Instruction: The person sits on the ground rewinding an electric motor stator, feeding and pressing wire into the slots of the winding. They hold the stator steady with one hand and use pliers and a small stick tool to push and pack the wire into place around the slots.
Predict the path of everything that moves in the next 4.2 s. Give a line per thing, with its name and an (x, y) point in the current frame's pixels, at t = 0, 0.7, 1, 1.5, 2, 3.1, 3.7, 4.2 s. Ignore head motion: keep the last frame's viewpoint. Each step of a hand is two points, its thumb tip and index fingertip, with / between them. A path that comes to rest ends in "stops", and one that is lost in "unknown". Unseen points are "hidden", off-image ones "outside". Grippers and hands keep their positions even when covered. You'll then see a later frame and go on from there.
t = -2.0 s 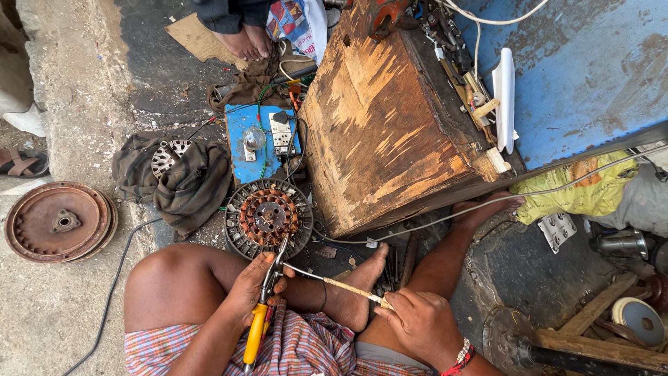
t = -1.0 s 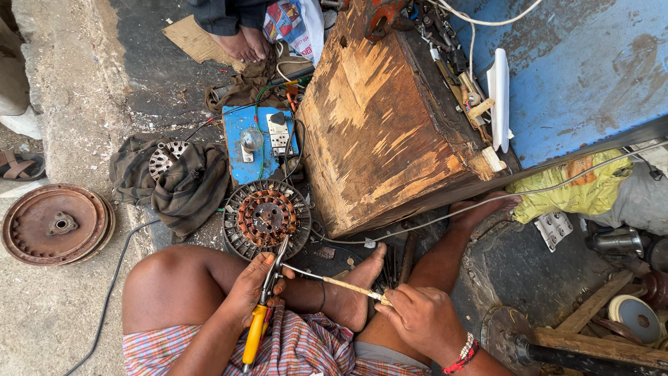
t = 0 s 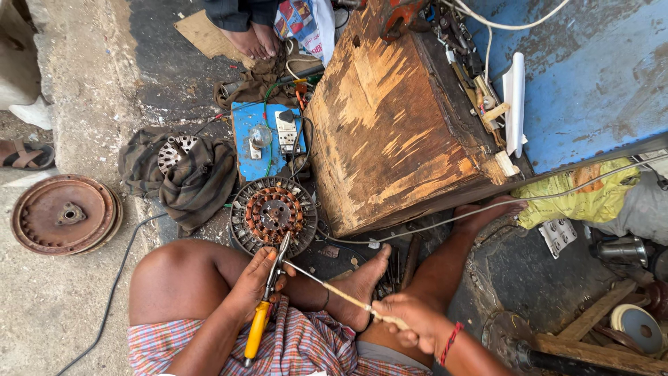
metal snips with yellow and red handles: (266, 298) (272, 301) (270, 296) (298, 281) (313, 290) (340, 295) (345, 280) (336, 277)
thin screwdriver with beige handle: (341, 295) (433, 291) (415, 255) (415, 250) stops
left hand: (272, 253)/(277, 255) (275, 263)/(275, 256) (272, 258)/(272, 249) (299, 248)/(301, 233) (299, 260)/(305, 251) (295, 254)/(275, 223) (285, 246)/(288, 189) (275, 255)/(280, 185)
right hand: (376, 304)/(380, 317) (440, 311)/(441, 308) (409, 266)/(413, 263) (335, 291)/(335, 283) (311, 316)/(315, 298) (343, 327)/(338, 315) (353, 309)/(342, 292) (350, 305)/(344, 299)

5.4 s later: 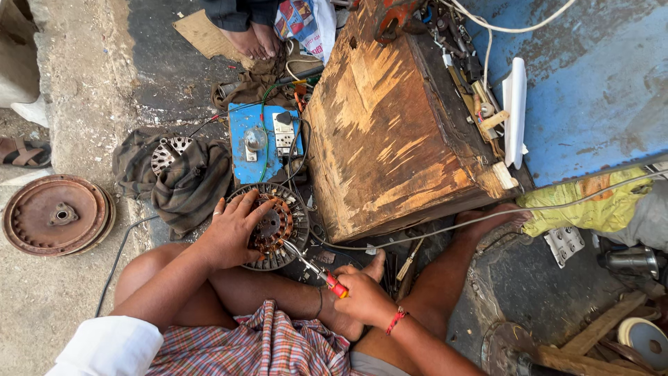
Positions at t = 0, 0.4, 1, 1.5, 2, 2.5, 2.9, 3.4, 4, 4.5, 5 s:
metal snips with yellow and red handles: (325, 277) (326, 271) (321, 281) (315, 284) (318, 279) (323, 265) (324, 262) (318, 271) (315, 274) (319, 268) (316, 263)
left hand: (256, 259)/(274, 195) (258, 260)/(277, 198) (275, 261)/(269, 196) (279, 211)/(271, 191) (273, 204)/(273, 189) (276, 203)/(277, 192) (275, 202)/(276, 192) (273, 200)/(274, 191) (271, 198)/(270, 193) (271, 201)/(274, 193) (265, 194)/(267, 188)
right hand: (338, 303)/(341, 292) (338, 294)/(344, 283) (323, 304)/(324, 298) (320, 302)/(318, 297) (320, 300)/(329, 296) (327, 286)/(346, 276) (324, 285)/(344, 275) (318, 291)/(334, 281) (312, 291)/(328, 284) (319, 290)/(337, 279) (316, 280)/(332, 269)

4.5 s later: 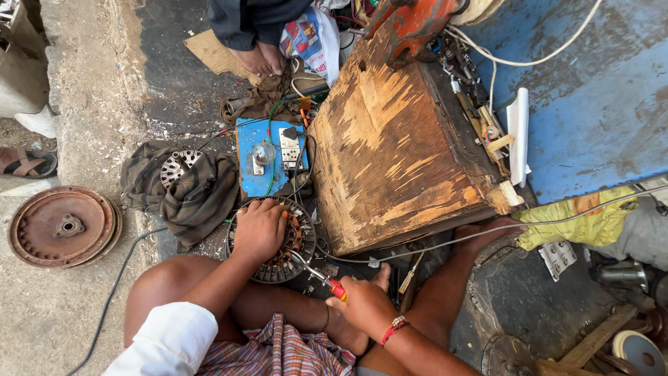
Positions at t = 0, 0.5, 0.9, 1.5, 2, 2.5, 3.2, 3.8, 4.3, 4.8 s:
metal snips with yellow and red handles: (328, 282) (323, 277) (326, 280) (328, 280) (328, 282) (332, 272) (328, 281) (325, 287) (334, 275) (315, 254)
left hand: (283, 215)/(285, 207) (277, 209)/(278, 203) (282, 211)/(278, 209) (282, 212)/(281, 206) (280, 212)/(279, 207) (281, 215)/(279, 207) (280, 208)/(278, 206) (295, 221)/(291, 212) (283, 274)/(284, 213) (277, 271)/(278, 212)
right hand: (328, 304)/(345, 293) (323, 294)/(338, 283) (329, 299)/(340, 287) (335, 305)/(339, 285) (331, 305)/(338, 296) (355, 282)/(359, 277) (325, 303)/(340, 296) (325, 299)/(335, 292) (346, 298)/(360, 289) (348, 256)/(353, 249)

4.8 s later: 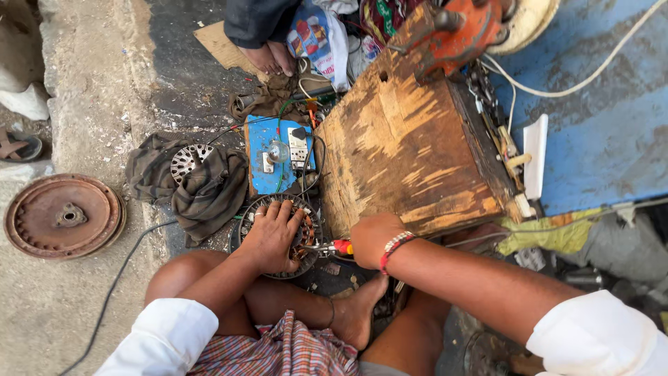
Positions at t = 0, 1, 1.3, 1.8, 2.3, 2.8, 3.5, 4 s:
metal snips with yellow and red handles: (334, 248) (351, 270) (342, 276) (337, 272) (332, 271) (329, 266) (338, 264) (334, 259)
left hand: (295, 263)/(297, 207) (299, 264)/(299, 207) (302, 262)/(301, 208) (302, 261)/(300, 207) (306, 262)/(304, 208) (304, 256)/(301, 203) (305, 253)/(298, 199) (305, 246)/(295, 194)
right hand: (366, 251)/(369, 244) (355, 286)/(366, 279) (344, 291)/(355, 289) (338, 285)/(350, 281) (326, 280)/(334, 273) (326, 276)/(333, 268) (340, 277)/(348, 267) (330, 267)/(341, 258)

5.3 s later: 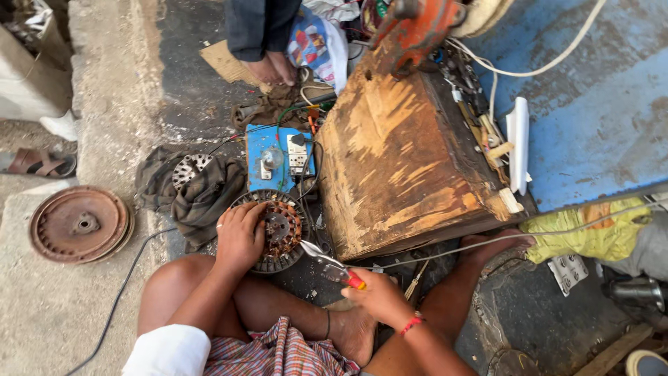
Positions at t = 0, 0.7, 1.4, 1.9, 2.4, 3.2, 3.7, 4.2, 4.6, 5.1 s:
metal snips with yellow and red handles: (342, 273) (345, 269) (332, 260) (335, 262) (331, 263) (327, 270) (321, 275) (326, 262) (329, 268) (329, 268)
left hand: (262, 224)/(263, 204) (264, 226)/(262, 205) (261, 226)/(260, 204) (266, 215)/(265, 198) (278, 206)/(276, 191) (271, 200)/(273, 189) (281, 206)/(281, 197) (273, 200)/(277, 191) (276, 199)/(279, 196) (287, 208)/(287, 200)
right hand: (345, 292)/(348, 275) (349, 288)/(357, 278) (343, 277)/(346, 267) (344, 282)/(352, 269) (340, 278)/(347, 269) (319, 284)/(329, 279) (317, 285)/(329, 282) (328, 271)/(343, 266) (324, 273)/(337, 269) (339, 286)/(338, 282)

